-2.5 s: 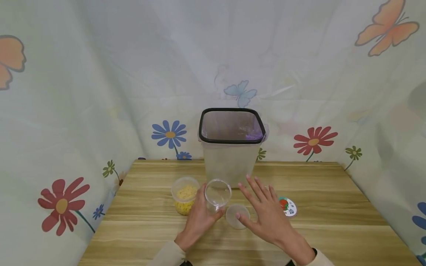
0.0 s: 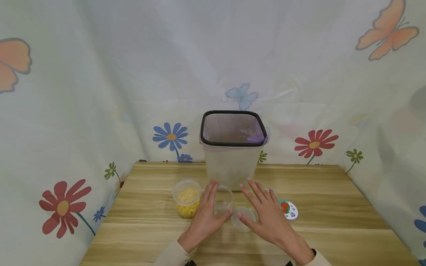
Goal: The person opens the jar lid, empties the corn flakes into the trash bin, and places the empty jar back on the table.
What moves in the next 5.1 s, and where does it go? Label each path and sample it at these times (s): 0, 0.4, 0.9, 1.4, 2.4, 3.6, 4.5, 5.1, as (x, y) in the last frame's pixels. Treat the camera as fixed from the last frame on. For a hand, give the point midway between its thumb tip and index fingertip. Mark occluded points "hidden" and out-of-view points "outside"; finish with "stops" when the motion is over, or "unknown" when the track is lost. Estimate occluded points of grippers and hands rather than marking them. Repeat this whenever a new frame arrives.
clear jar of yellow corn flakes: (187, 199) (187, 199) (187, 199) (187, 199) (187, 199) (192, 195) (199, 185) (210, 185)
translucent round corn flake jar lid: (187, 192) (187, 192) (187, 192) (187, 192) (187, 192) (188, 190) (196, 182) (209, 182)
left hand: (228, 194) (228, 193) (223, 194) (207, 191) (188, 190) (191, 194) (197, 186) (210, 185)

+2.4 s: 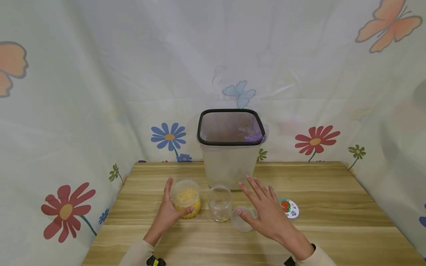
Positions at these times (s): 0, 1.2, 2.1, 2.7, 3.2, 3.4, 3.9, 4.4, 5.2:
clear jar of yellow corn flakes: (186, 199) (184, 198) (186, 190) (196, 190) (206, 191) (208, 191) (209, 192) (211, 193) (213, 196)
translucent round corn flake jar lid: (185, 193) (184, 191) (190, 184) (203, 184) (217, 186) (221, 188) (225, 189) (227, 190) (228, 193)
left hand: (186, 190) (190, 194) (195, 186) (208, 186) (220, 184) (223, 185) (227, 186) stops

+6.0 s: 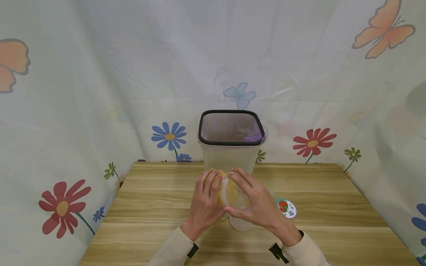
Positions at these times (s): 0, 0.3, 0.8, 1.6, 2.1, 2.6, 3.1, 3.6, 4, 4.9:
clear jar of yellow corn flakes: (220, 189) (219, 191) (219, 193) (222, 189) (224, 192) (225, 194) (226, 198) (220, 192) stops
left hand: (229, 187) (229, 187) (231, 191) (231, 187) (233, 190) (235, 193) (235, 197) (227, 190) (227, 186) (230, 190)
right hand: (229, 190) (228, 193) (229, 195) (224, 183) (224, 185) (226, 188) (226, 196) (225, 186) (227, 181) (227, 193)

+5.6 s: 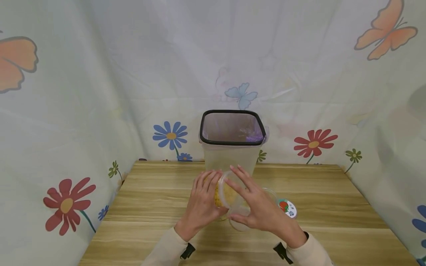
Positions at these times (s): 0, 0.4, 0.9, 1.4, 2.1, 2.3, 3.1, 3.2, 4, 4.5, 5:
right hand: (229, 195) (234, 180) (232, 182) (229, 190) (231, 196) (231, 187) (232, 180) (231, 181) (230, 194) (231, 182) (230, 182)

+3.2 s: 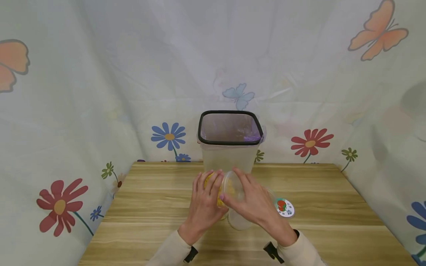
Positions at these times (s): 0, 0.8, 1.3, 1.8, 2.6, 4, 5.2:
clear jar of yellow corn flakes: (218, 189) (217, 189) (216, 189) (216, 189) (216, 190) (198, 188) (165, 187)
translucent round corn flake jar lid: (232, 188) (230, 190) (230, 188) (231, 188) (230, 189) (231, 191) (195, 213)
left hand: (230, 187) (229, 190) (229, 187) (229, 187) (228, 189) (202, 185) (170, 185)
right hand: (230, 180) (229, 192) (230, 181) (229, 180) (229, 188) (227, 191) (192, 213)

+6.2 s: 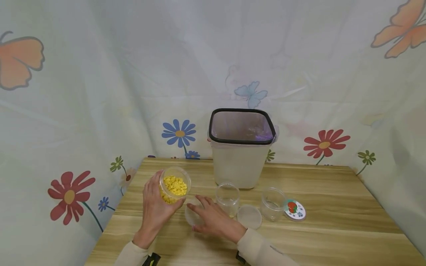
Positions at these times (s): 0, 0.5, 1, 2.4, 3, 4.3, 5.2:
clear jar of yellow corn flakes: (174, 185) (174, 186) (174, 185) (174, 178) (182, 175) (201, 162) (206, 145)
left hand: (179, 184) (179, 183) (178, 183) (179, 177) (187, 174) (205, 161) (210, 145)
right hand: (194, 213) (194, 213) (192, 213) (196, 207) (210, 196) (246, 165) (265, 137)

